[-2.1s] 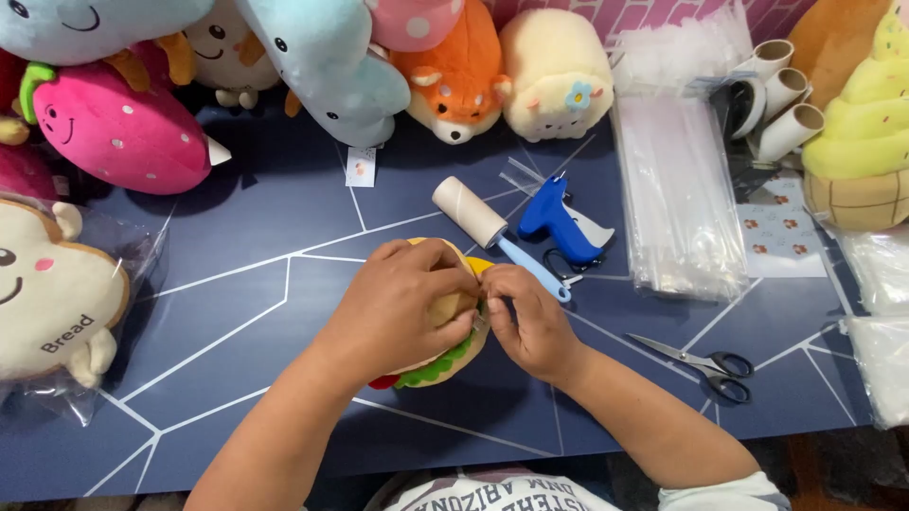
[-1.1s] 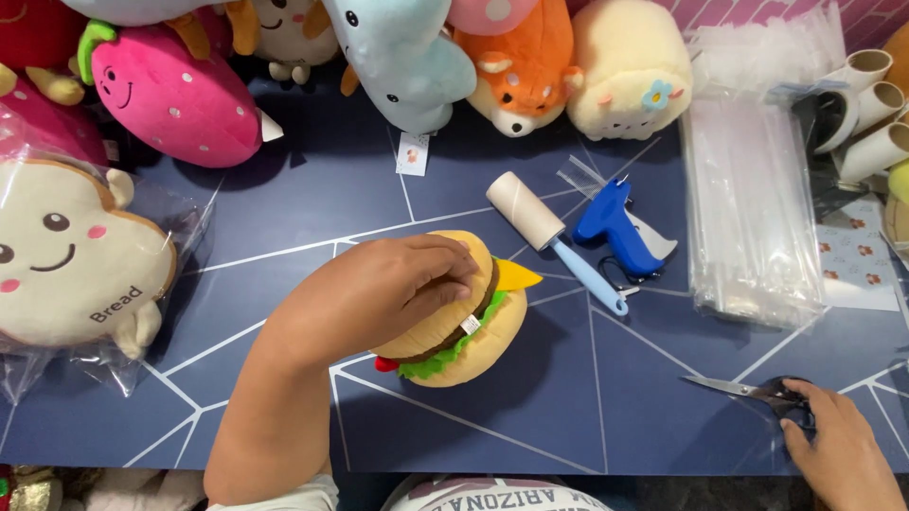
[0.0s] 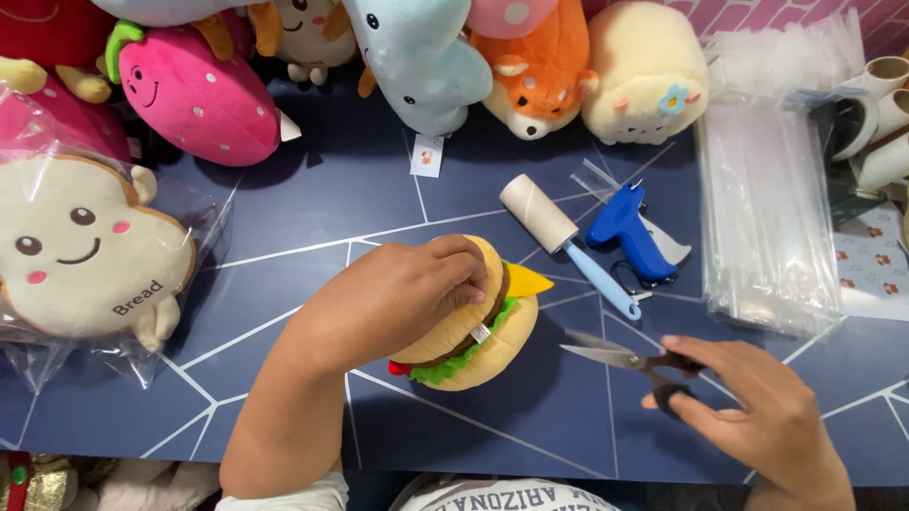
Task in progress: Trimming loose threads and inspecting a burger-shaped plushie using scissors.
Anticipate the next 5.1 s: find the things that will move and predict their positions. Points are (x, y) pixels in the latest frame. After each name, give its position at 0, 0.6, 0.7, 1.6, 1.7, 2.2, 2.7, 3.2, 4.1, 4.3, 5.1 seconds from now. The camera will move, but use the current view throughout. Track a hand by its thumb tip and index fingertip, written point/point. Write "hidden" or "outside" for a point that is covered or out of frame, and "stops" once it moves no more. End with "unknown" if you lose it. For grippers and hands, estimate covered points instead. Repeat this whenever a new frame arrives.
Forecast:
black-handled scissors: (646, 365) (571, 334) (573, 334) (570, 334) (570, 331) (567, 337) (580, 332) (571, 334) (567, 334) (567, 334) (589, 318)
left hand: (469, 287)/(462, 297) (480, 298)/(472, 309) (480, 298)/(472, 307) (471, 300)/(472, 306) (479, 287)/(473, 303) (469, 336)/(486, 289) (470, 339)/(487, 287) (472, 342)/(490, 290) (466, 335)/(481, 285) (467, 333)/(482, 279) (484, 291)/(484, 288)
right hand: (657, 396)/(671, 345) (605, 360)/(601, 318) (607, 359)/(603, 318) (602, 357)/(599, 318) (602, 357)/(599, 316) (598, 364)/(580, 331) (607, 362)/(599, 321) (589, 362)/(597, 325) (585, 360)/(584, 326) (574, 365)/(585, 326) (598, 348)/(601, 314)

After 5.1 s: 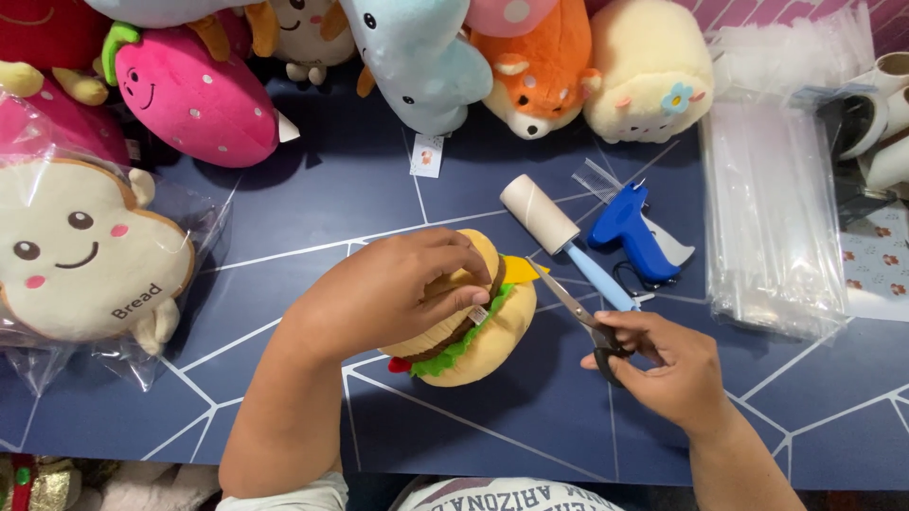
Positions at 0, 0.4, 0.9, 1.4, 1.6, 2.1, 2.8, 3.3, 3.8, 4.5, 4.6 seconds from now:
burger plushie: (463, 309) (466, 311) (468, 313) (468, 314) (468, 314) (467, 315) (468, 314) (465, 311) (487, 312) (481, 284) (478, 276)
black-handled scissors: (589, 321) (577, 329) (572, 334) (572, 338) (571, 338) (569, 337) (566, 339) (603, 310) (601, 283) (575, 272) (572, 268)
left hand: (482, 296)/(482, 292) (473, 283)/(475, 294) (469, 283)/(473, 289) (473, 285)/(475, 292) (474, 287)/(474, 296) (461, 290)/(473, 296) (463, 289)/(471, 296) (463, 270)/(466, 270) (536, 301)/(537, 251) (470, 329)/(443, 217) (464, 302)/(438, 211)
right hand: (598, 351)/(602, 317) (590, 361)/(597, 323) (591, 361)/(595, 327) (591, 364)/(596, 333) (592, 366)/(593, 334) (592, 366)/(594, 330) (590, 364)/(588, 333) (617, 344)/(619, 314) (587, 326)/(589, 289) (559, 305)/(564, 270) (558, 305)/(564, 270)

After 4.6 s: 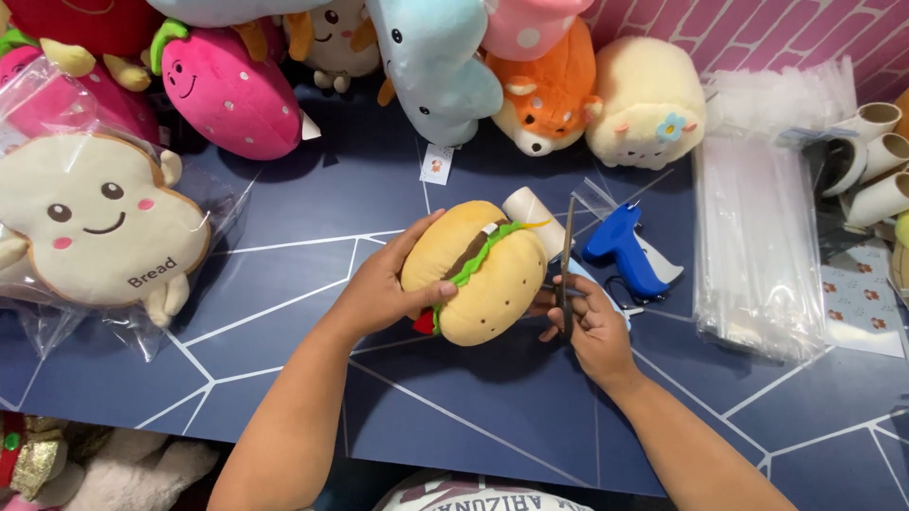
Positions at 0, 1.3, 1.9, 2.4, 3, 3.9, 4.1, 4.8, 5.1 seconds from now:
burger plushie: (474, 273) (493, 289) (490, 292) (492, 305) (488, 289) (486, 272) (492, 272) (485, 271) (479, 260)
black-handled scissors: (564, 277) (576, 278) (572, 280) (575, 287) (573, 286) (565, 295) (571, 288) (556, 300) (543, 318)
left hand: (460, 295)/(442, 210) (471, 331)/(472, 240) (452, 288)/(475, 262) (452, 282)/(451, 248) (473, 364)/(456, 224) (465, 324)/(450, 222) (488, 343)/(456, 220) (446, 265)/(438, 211) (485, 323)/(483, 291)
right hand: (548, 310)/(556, 278) (565, 321)/(574, 281) (566, 322)/(573, 281) (569, 334)/(580, 288) (565, 334)/(578, 285) (541, 341)/(559, 290) (548, 333)/(561, 290) (541, 341)/(553, 299) (528, 349)/(541, 294)

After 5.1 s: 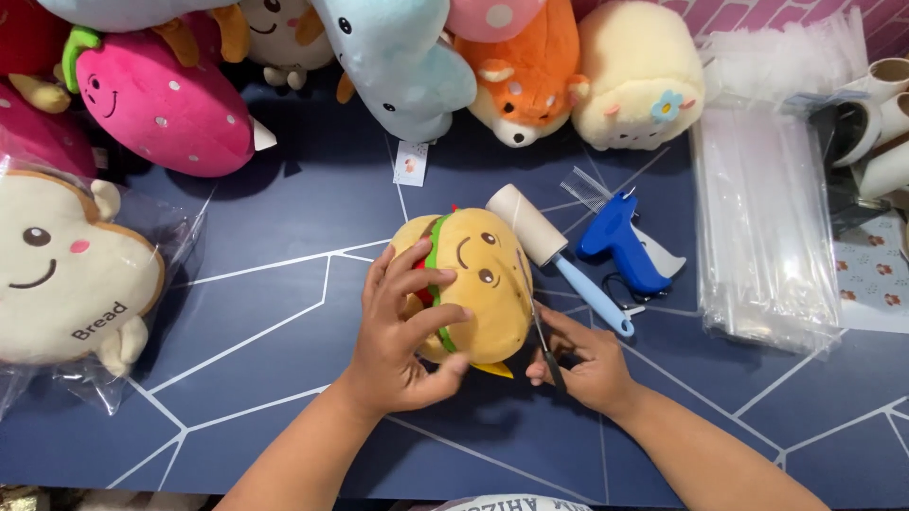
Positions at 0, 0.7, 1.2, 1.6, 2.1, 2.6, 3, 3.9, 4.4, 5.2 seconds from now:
black-handled scissors: (538, 331) (523, 329) (519, 332) (522, 330) (516, 333) (515, 335) (515, 333) (537, 331) (568, 261) (551, 249)
left hand: (474, 356)/(469, 319) (477, 334)/(464, 320) (462, 324)/(457, 318) (466, 330)/(465, 318) (455, 326)/(455, 318) (459, 325)/(459, 317) (456, 319)/(456, 315) (471, 330)/(456, 319) (501, 360)/(490, 304) (487, 329)/(479, 300)
right hand: (525, 365)/(535, 304) (514, 378)/(521, 309) (513, 381)/(517, 312) (514, 379)/(518, 311) (511, 382)/(514, 316) (508, 385)/(512, 318) (510, 383)/(513, 317) (521, 381)/(528, 320) (532, 315)/(544, 258) (506, 304)/(519, 261)

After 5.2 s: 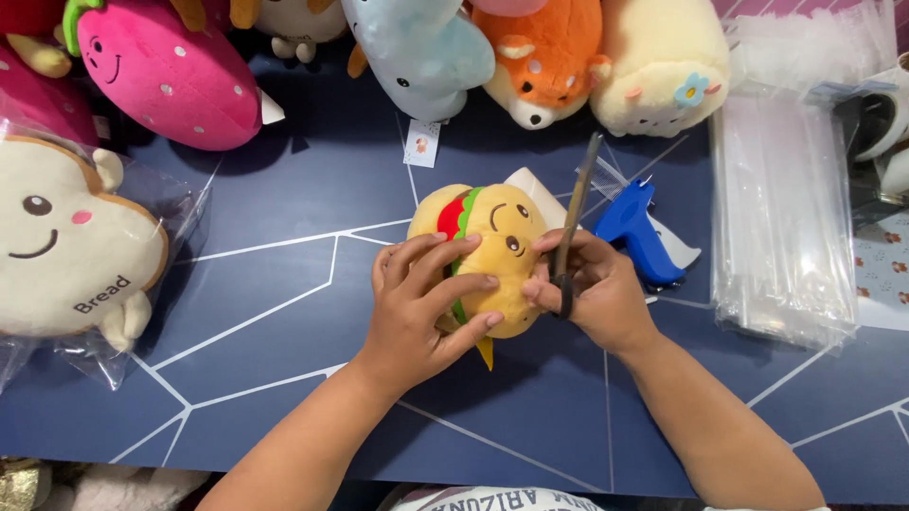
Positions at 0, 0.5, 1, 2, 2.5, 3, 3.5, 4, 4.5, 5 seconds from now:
black-handled scissors: (568, 234) (565, 235) (535, 255) (515, 265) (530, 250) (530, 254) (526, 256) (524, 258) (526, 256) (538, 252)
left hand: (502, 314)/(494, 284) (484, 302)/(480, 291) (483, 301)/(477, 298) (470, 301)/(467, 298) (486, 306)/(479, 300) (483, 304)/(482, 299) (475, 305)/(477, 305) (479, 306)/(476, 302) (486, 312)/(478, 301) (476, 302)/(471, 297)
right hand: (520, 289)/(534, 245) (514, 296)/(527, 254) (496, 302)/(513, 259) (487, 306)/(499, 267) (493, 302)/(509, 263) (490, 305)/(508, 264) (488, 304)/(506, 264) (489, 305)/(507, 267) (488, 301)/(506, 264) (498, 300)/(511, 262)

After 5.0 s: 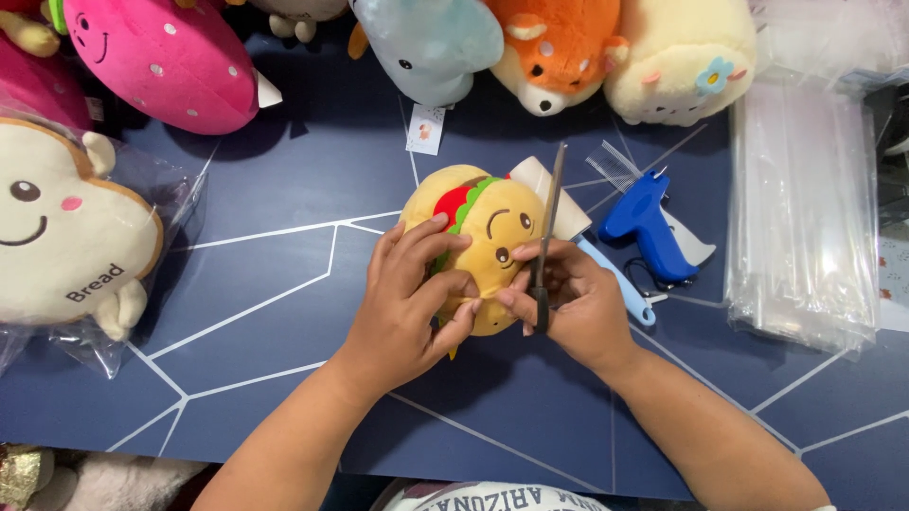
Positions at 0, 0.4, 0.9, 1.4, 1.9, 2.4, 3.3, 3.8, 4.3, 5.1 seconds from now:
burger plushie: (473, 250) (450, 232) (463, 239) (472, 243) (476, 244) (479, 245) (476, 242) stops
black-handled scissors: (544, 248) (605, 308) (530, 355) (516, 361) stops
left hand: (478, 299)/(472, 293) (421, 252)/(423, 247) (469, 300)/(455, 258) (493, 323)/(486, 282) (503, 326)/(505, 285) (509, 325)/(510, 287) (500, 320)/(498, 278) (499, 319)/(497, 280) (497, 316)/(491, 280) (474, 295)/(469, 288)
right hand: (500, 297)/(516, 257) (651, 332)/(597, 305) (583, 353)/(546, 338) (539, 350)/(525, 344) (519, 300)/(523, 298) (519, 297)/(525, 297) (527, 304)/(521, 295) (524, 306)/(519, 297) (521, 308)/(506, 288) (496, 316)/(496, 288)

